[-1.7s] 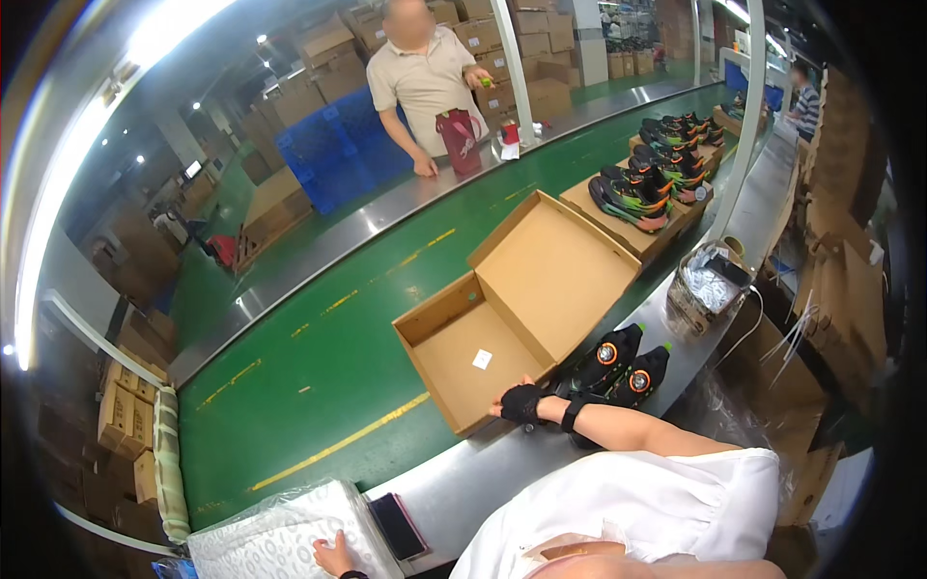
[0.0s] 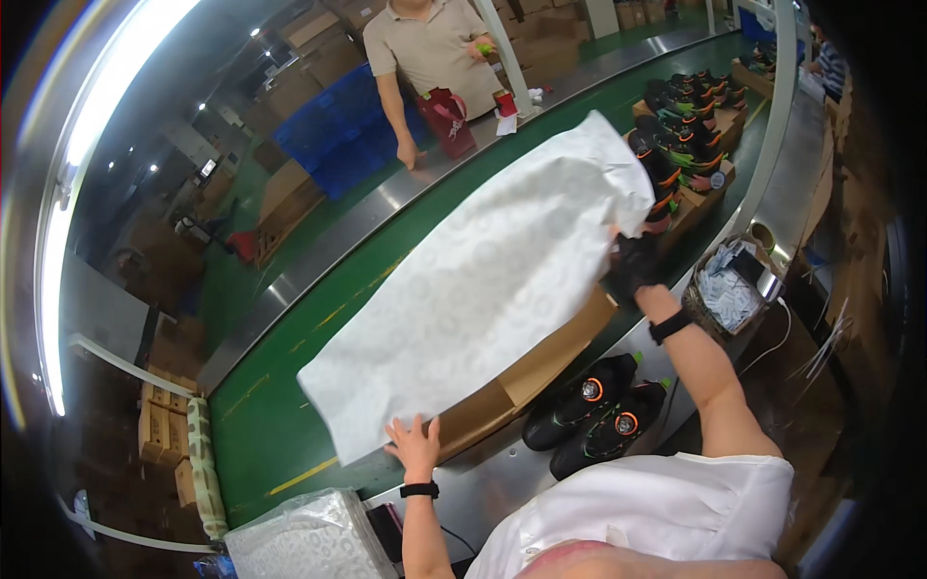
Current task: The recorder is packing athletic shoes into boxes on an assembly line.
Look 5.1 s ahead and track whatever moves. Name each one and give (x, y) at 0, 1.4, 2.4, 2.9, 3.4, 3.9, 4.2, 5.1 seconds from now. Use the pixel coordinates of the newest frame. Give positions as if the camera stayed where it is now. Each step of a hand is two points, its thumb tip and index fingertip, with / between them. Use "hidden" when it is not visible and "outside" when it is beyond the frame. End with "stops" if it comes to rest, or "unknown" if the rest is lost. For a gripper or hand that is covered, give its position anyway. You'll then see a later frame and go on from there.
white patterned tissue sheet: (478, 282) (477, 326) (377, 393) (404, 380) (414, 388) (336, 433) (336, 433) (393, 405)
black and green sneaker: (608, 431) (565, 478) hidden hidden hidden hidden hidden hidden
black and green sneaker: (579, 401) (579, 401) (579, 401) (579, 401) (565, 410) (453, 490) (375, 488) hidden
left hand: (436, 424)/(417, 417) (396, 442)/(395, 440) (416, 451)/(412, 448) (394, 430)/(384, 413) (448, 429)/(432, 411) (468, 520)/(446, 473) (385, 513)/(375, 489) (336, 428)/(340, 419)
right hand: (612, 236)/(614, 226) (589, 463)/(576, 426) (420, 438)/(419, 426) (497, 307)/(522, 290) (596, 404)/(608, 367) (455, 499)/(436, 468) (386, 424)/(375, 384) (394, 472)/(383, 440)

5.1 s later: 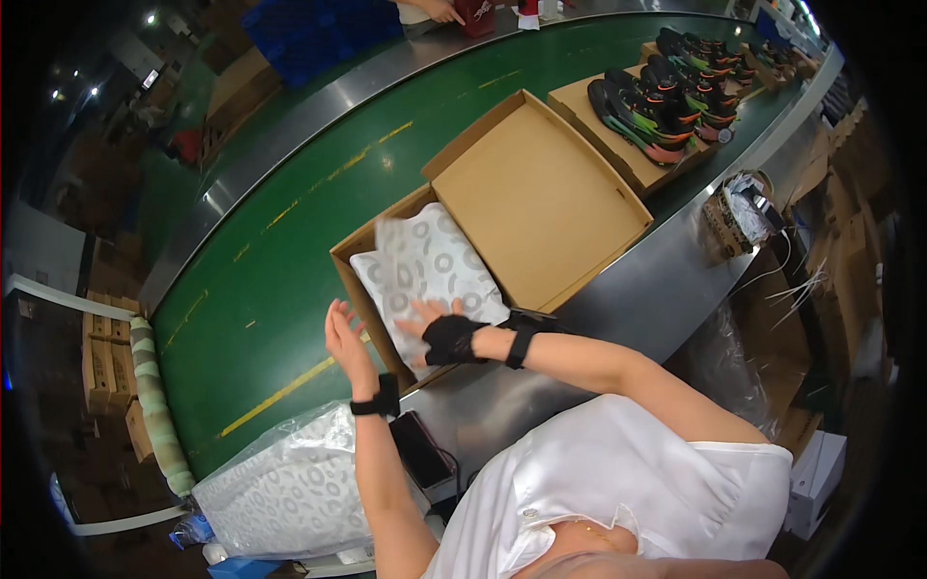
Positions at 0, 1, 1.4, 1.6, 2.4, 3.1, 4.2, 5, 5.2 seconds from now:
brown cardboard shoebox: (492, 232) (508, 310) (556, 319) (562, 312) (551, 269) hidden hidden hidden hidden
brown cardboard shoebox: (623, 145) (623, 145) (623, 145) (623, 145) (623, 145) (623, 145) (596, 147) (574, 186) (548, 197)
black and green sneaker: (634, 122) (634, 122) (634, 122) (634, 122) (634, 122) (619, 139) (589, 368) stops
black and green sneaker: (650, 101) (650, 101) (650, 101) (650, 101) (650, 101) (648, 108) (594, 318) (618, 320) (618, 320)
left hand: (345, 312)/(345, 302) (436, 354)/(451, 366) (431, 281)/(436, 284) (438, 284)/(440, 285) (444, 344)/(451, 321) (410, 572)/(418, 550) (601, 288)/(579, 298) (554, 256)/(538, 243) (481, 287)/(460, 282)
right hand: (419, 366)/(401, 326) (580, 354)/(561, 339) (625, 353)/(614, 347) (629, 339)/(621, 334) (629, 237)/(626, 216) (647, 149)/(649, 143) (574, 210)/(569, 200) (591, 237)/(583, 206) (637, 194)/(629, 161)

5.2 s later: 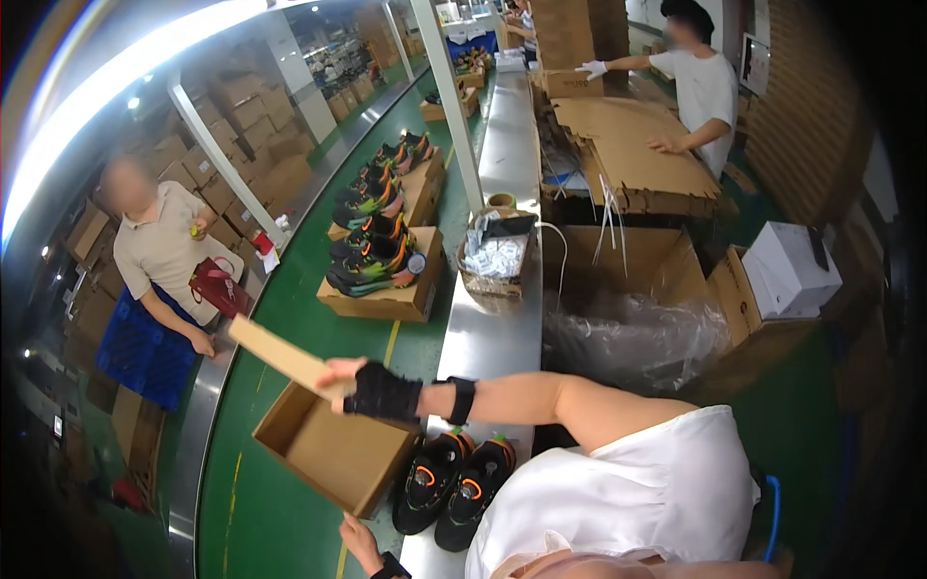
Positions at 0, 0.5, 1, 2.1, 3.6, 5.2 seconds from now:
brown cardboard shoebox: (333, 427) (343, 438) (301, 481) stops
small white desiccant packet: hidden hidden hidden (424, 428) (290, 534) hidden
white patterned tissue sheet: hidden hidden hidden hidden outside (315, 447)
left hand: (351, 511)/(343, 513) (392, 497)/(384, 508) (391, 411)/(387, 415) (405, 471)/(409, 470) (269, 563)/(267, 557) (330, 549)/(339, 549)
right hand: (340, 410)/(322, 390) (449, 332)/(446, 332) (499, 268)/(495, 266) (429, 436)/(411, 427) (360, 573)/(322, 550) (462, 493)/(431, 478)

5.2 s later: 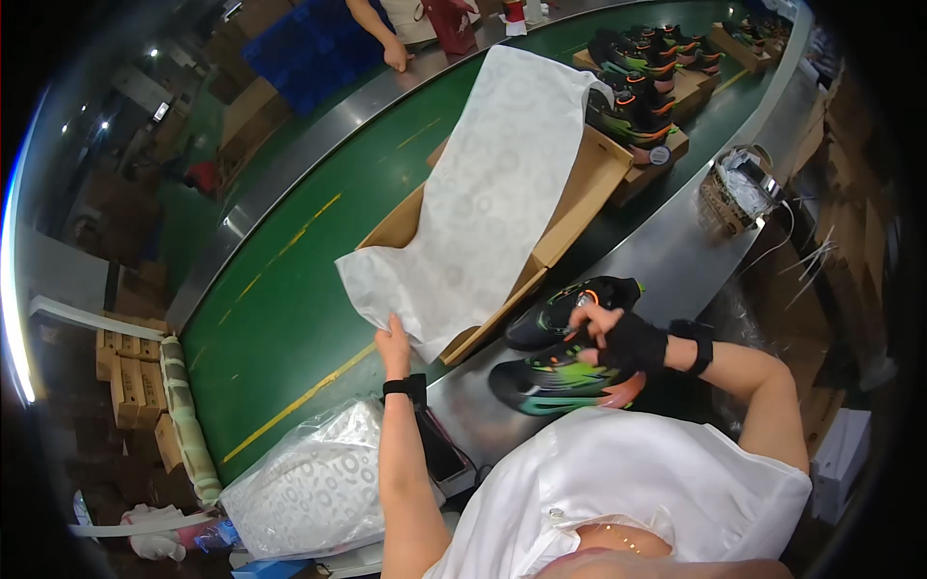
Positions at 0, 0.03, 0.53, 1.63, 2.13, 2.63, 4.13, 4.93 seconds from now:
brown cardboard shoebox: (543, 239) (543, 239) (543, 239) (543, 239) (543, 239) (543, 239) (535, 284) (559, 266)
black and green sneaker: (565, 382) (551, 386) (441, 293) hidden hidden hidden hidden hidden
black and green sneaker: (565, 311) (565, 311) (565, 311) (583, 312) (532, 331) (436, 268) hidden hidden
white patterned tissue sheet: (478, 210) (479, 213) (483, 202) (501, 222) (499, 223) (499, 223) hidden hidden
left hand: (394, 316)/(401, 320) (393, 316)/(399, 320) (404, 275)/(409, 279) (509, 260)/(489, 226) (510, 385)/(475, 329) (421, 282)/(431, 277) (470, 355)/(478, 359) (468, 271)/(465, 269)
right hand: (589, 360)/(577, 324) (576, 353)/(567, 318) (449, 279)/(459, 269) (580, 325)/(597, 291) (504, 365)/(512, 337) (500, 327)/(491, 297) (622, 324)/(604, 311) (646, 288)/(636, 282)

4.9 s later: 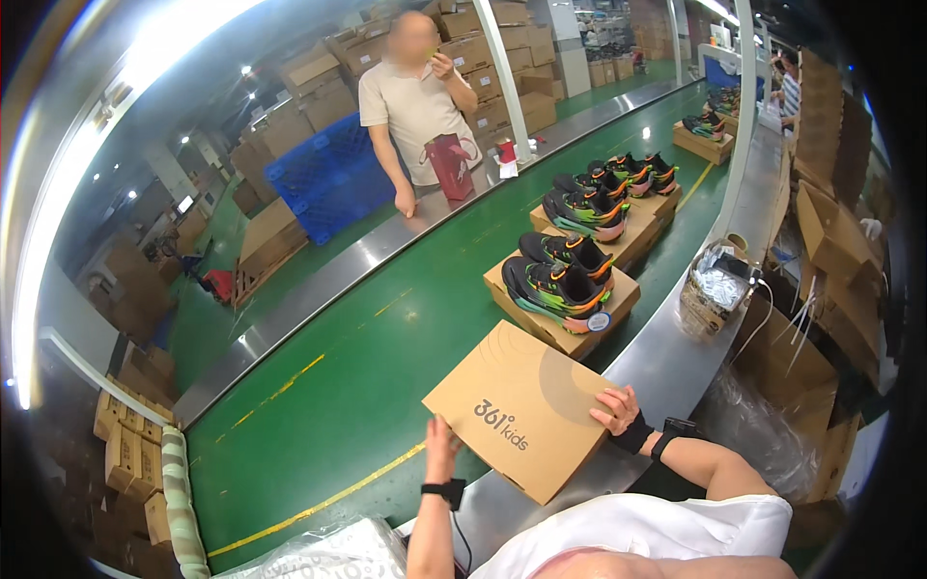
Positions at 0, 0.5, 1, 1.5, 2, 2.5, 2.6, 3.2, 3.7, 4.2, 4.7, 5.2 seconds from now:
brown cardboard shoebox: (521, 410) (515, 402) (446, 516) hidden hidden hidden hidden hidden hidden hidden hidden hidden
brown cardboard shoebox: (568, 307) (568, 307) (568, 307) (568, 307) (568, 307) (568, 307) (568, 307) (568, 307) (568, 307) (540, 307) (617, 227) (538, 309)
black and green sneaker: (553, 295) (553, 295) (553, 295) (538, 300) (553, 347) (609, 451) stops
black and green sneaker: (566, 258) (566, 258) (566, 258) (549, 263) (557, 295) (593, 412) (601, 405) stops
left hand: (446, 418)/(448, 415) (459, 437)/(472, 427) (417, 565)/(414, 543) outside (402, 512)/(422, 483) (553, 268)/(610, 268) (571, 254)/(630, 244) (567, 307)/(573, 315) (512, 346)/(498, 361) (509, 353)/(504, 366) (617, 275)/(614, 258) (518, 349)/(498, 353)
right hand: (605, 416)/(592, 414) (591, 405)/(578, 401) (574, 388)/(568, 378) (563, 287)/(572, 278) (611, 327)/(615, 322) (663, 385)/(646, 367) (691, 324)/(662, 280) (803, 135)/(798, 130) (747, 203)/(726, 187) (723, 151)/(704, 149) (660, 232)/(644, 238) (625, 230)/(627, 239)

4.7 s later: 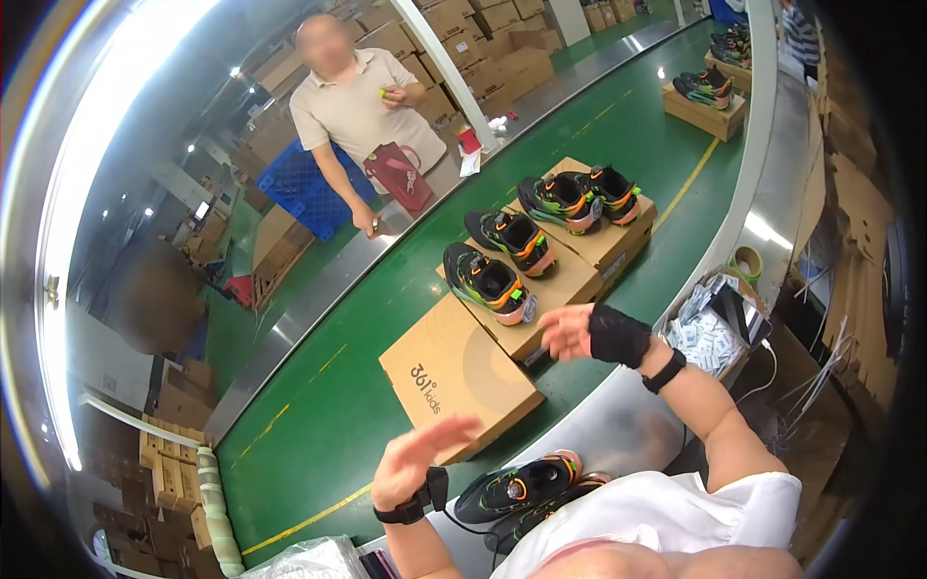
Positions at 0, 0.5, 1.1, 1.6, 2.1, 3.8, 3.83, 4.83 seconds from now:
brown cardboard shoebox: (458, 376) (458, 380) (518, 340) (534, 325) (505, 349) (470, 384) (472, 382) (468, 390)
brown cardboard shoebox: (524, 294) (524, 294) (595, 258) (606, 260) stops
brown cardboard shoebox: (597, 232) (596, 225) (677, 206) (685, 210) stops
left hand: (404, 473)/(447, 418) (436, 422)/(423, 418) (488, 396)/(469, 384) (524, 359)/(492, 349) (480, 390)/(464, 374) (500, 421)/(494, 432) (507, 418)/(499, 432) (505, 424)/(494, 438)
right hand: (583, 326)/(562, 328) (596, 253)/(599, 262) (660, 239)/(670, 237) (593, 381)/(569, 345) (556, 409)/(547, 361) (672, 356)/(674, 339) (670, 357)/(671, 341) (522, 419)/(510, 394)

